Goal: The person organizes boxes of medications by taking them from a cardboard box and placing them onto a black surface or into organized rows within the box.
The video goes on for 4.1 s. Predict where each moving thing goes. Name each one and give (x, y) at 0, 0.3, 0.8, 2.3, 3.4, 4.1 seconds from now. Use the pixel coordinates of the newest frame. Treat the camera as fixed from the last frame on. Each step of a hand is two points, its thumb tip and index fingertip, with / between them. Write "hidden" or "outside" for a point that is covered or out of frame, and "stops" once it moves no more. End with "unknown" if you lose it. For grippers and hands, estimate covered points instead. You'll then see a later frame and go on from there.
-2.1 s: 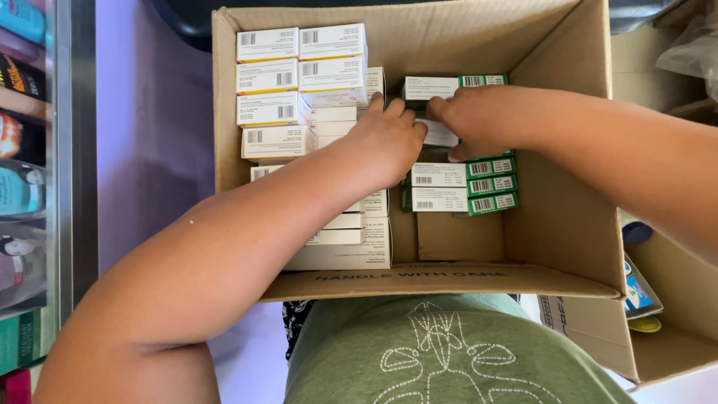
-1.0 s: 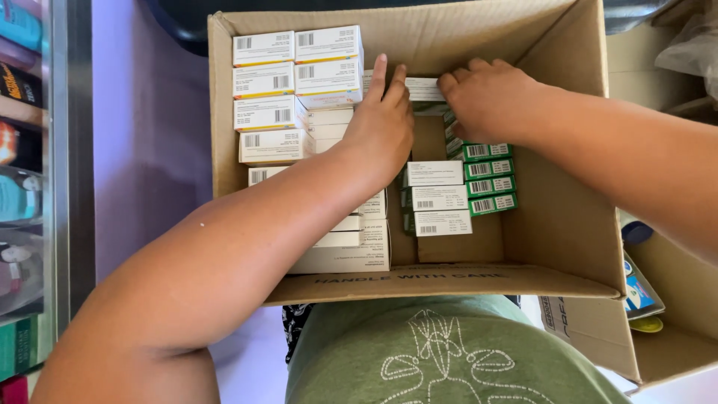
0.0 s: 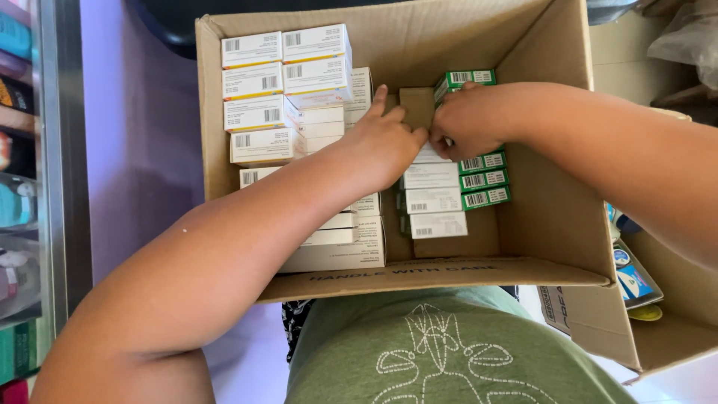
white-sided green medicine box: (438, 224) (444, 244) stops
white-sided green medicine box: (433, 200) (435, 220) stops
white-sided green medicine box: (431, 175) (431, 195) stops
white-sided green medicine box: (429, 153) (427, 172) (428, 173) (422, 149) stops
left hand: (396, 151)/(410, 140) (377, 170)/(411, 158) (382, 164)/(408, 161) outside outside outside
right hand: (455, 157)/(455, 157) (467, 166)/(446, 168) (453, 162)/(429, 153) outside outside outside

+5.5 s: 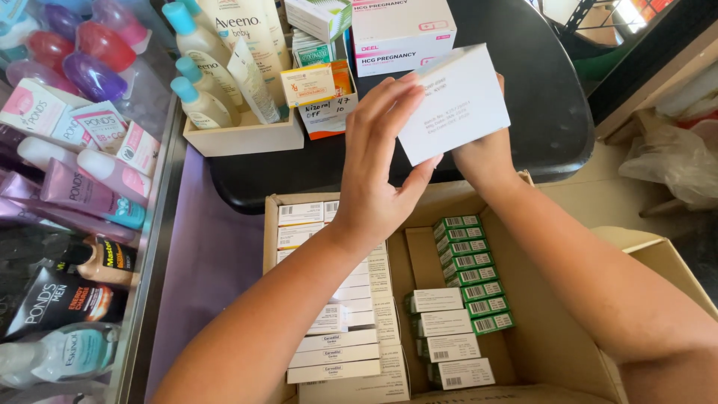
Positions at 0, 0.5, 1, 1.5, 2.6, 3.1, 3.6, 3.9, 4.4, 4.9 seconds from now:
white and blue Omeprazole box: (452, 104) (447, 105) (437, 104) (438, 168) (394, 135) (431, 120) (464, 187) (446, 232) (451, 222) (433, 235)
left hand: (436, 152)/(417, 97) (428, 154)/(406, 87) (417, 149)/(400, 90) (443, 159)/(378, 72) (285, 106)/(343, 80) (366, 116)/(354, 93) (397, 154)/(417, 155) (406, 177)/(407, 180) (434, 261)/(427, 201) (402, 254)/(404, 234)
right hand: (445, 110)/(465, 67) (434, 124)/(453, 79) (446, 135)/(494, 59) (446, 164)/(486, 58) (486, 212)/(459, 103) (483, 144)/(497, 88) (481, 270)/(493, 101) (458, 266)/(439, 196) (463, 254)/(461, 196) (443, 269)/(441, 214)

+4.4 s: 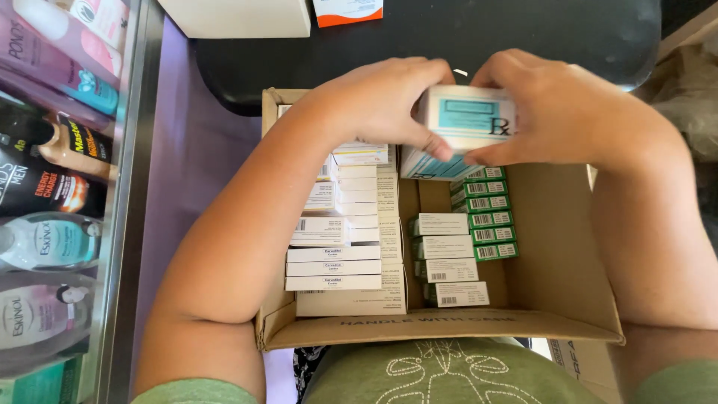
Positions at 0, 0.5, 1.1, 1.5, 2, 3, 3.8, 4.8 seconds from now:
white and blue Omeprazole box: (462, 129) (438, 148) (453, 148) (422, 125) (465, 139) stops
small green barcode box: (496, 251) (496, 251) (496, 251) (496, 251) (496, 251) (510, 252) (520, 267) (541, 270)
left hand: (442, 162)/(444, 94) (403, 161)/(408, 138) (420, 142)/(428, 125) (472, 160)/(476, 155) (472, 226)/(471, 229) (444, 259)/(480, 265) (437, 265)/(482, 264) (448, 239)/(475, 230)
right hand: (477, 155)/(486, 88) (447, 177)/(454, 117) (469, 175)/(454, 125) (498, 157)/(504, 147) (530, 232)/(539, 228) (537, 254)/(539, 252) (537, 283)/(515, 286) (531, 250)/(519, 246)

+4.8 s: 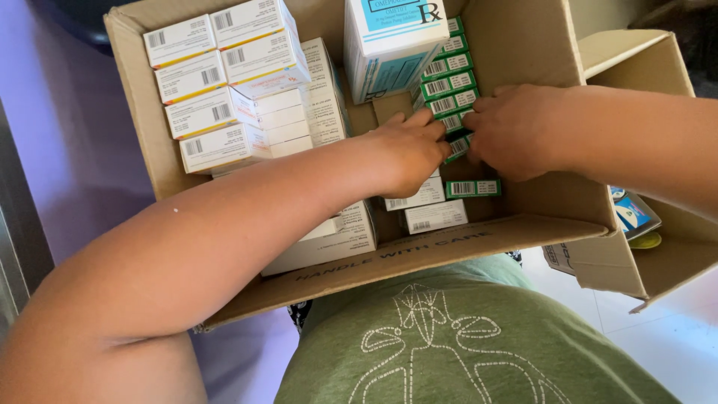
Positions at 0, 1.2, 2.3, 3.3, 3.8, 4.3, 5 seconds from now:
small green barcode box: (459, 147) (460, 164) (474, 195) stops
small green barcode box: (453, 122) (453, 122) (453, 122) (454, 130) (471, 175) (472, 173) (469, 159)
small green barcode box: (451, 103) (451, 103) (451, 103) (451, 103) (451, 103) (451, 103) (453, 139)
left hand: (408, 172)/(438, 155) (401, 209)/(449, 204) (400, 194)/(460, 186) (405, 154)/(430, 139) (399, 167)/(435, 149) (394, 179)/(442, 171) (394, 152)/(432, 134)
right hand: (502, 164)/(490, 163) (506, 185)/(486, 179) (506, 179)/(485, 170) (493, 160)/(486, 151) (502, 184)/(492, 181) (507, 182)/(485, 177) (486, 143)/(464, 133)

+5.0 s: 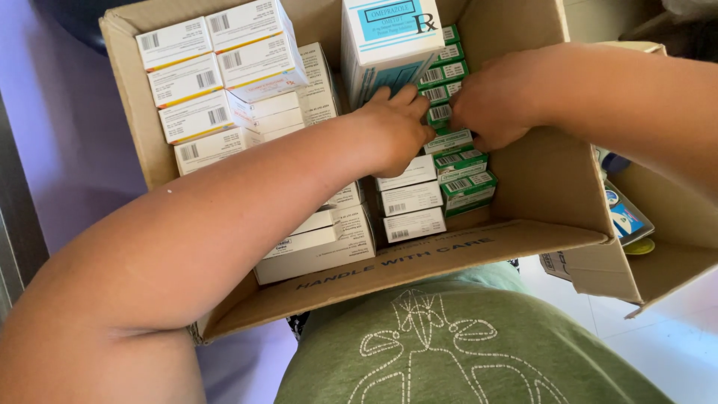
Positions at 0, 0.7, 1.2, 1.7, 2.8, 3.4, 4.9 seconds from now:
small green barcode box: (468, 184) (468, 184) (480, 195) (480, 191) (486, 204) stops
small green barcode box: (461, 160) (461, 160) (474, 179) (472, 177) (480, 186) (486, 186) (486, 186)
small green barcode box: (449, 141) (455, 142) (459, 156) (466, 162) (461, 110) (456, 114) (457, 118)
left hand: (389, 155)/(427, 137) (393, 162)/(417, 149) (399, 163)/(427, 143) (407, 170)/(449, 155) (407, 184)/(454, 191) (412, 148)/(434, 138) (403, 155)/(430, 142)
right hand: (480, 145)/(458, 136) (491, 160)/(473, 142) (499, 171)/(467, 161) (508, 178)/(473, 168) (508, 189)/(482, 182) (498, 132)/(497, 121) (503, 164)/(473, 143)

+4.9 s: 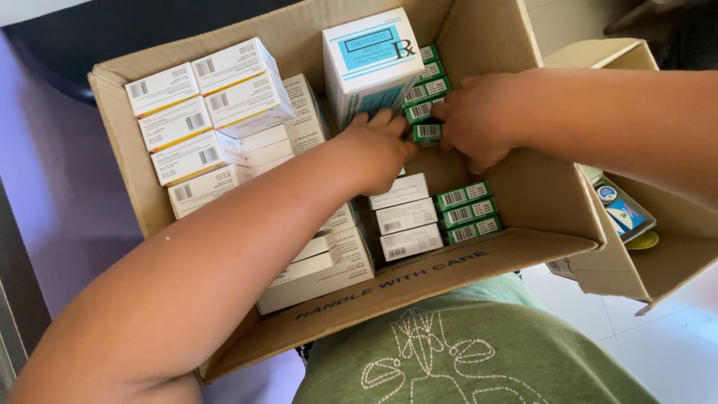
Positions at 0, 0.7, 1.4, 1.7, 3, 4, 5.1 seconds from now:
small green barcode box: (430, 132) (434, 135) (448, 179) (457, 177) stops
small green barcode box: (424, 110) (424, 110) (424, 110) (424, 110) (425, 117) (446, 164) (449, 161)
left hand: (382, 172)/(408, 157) (392, 196)/(421, 146) (408, 224)/(427, 188) (420, 198)/(424, 159) (405, 188)/(408, 148) (414, 205)/(431, 174) (403, 189)/(388, 151)
right hand: (479, 173)/(449, 154) (474, 186)/(471, 162) (484, 198)/(491, 183) (471, 153)/(478, 136) (474, 153)/(460, 126) (479, 183)/(475, 171) (461, 153)/(448, 114)

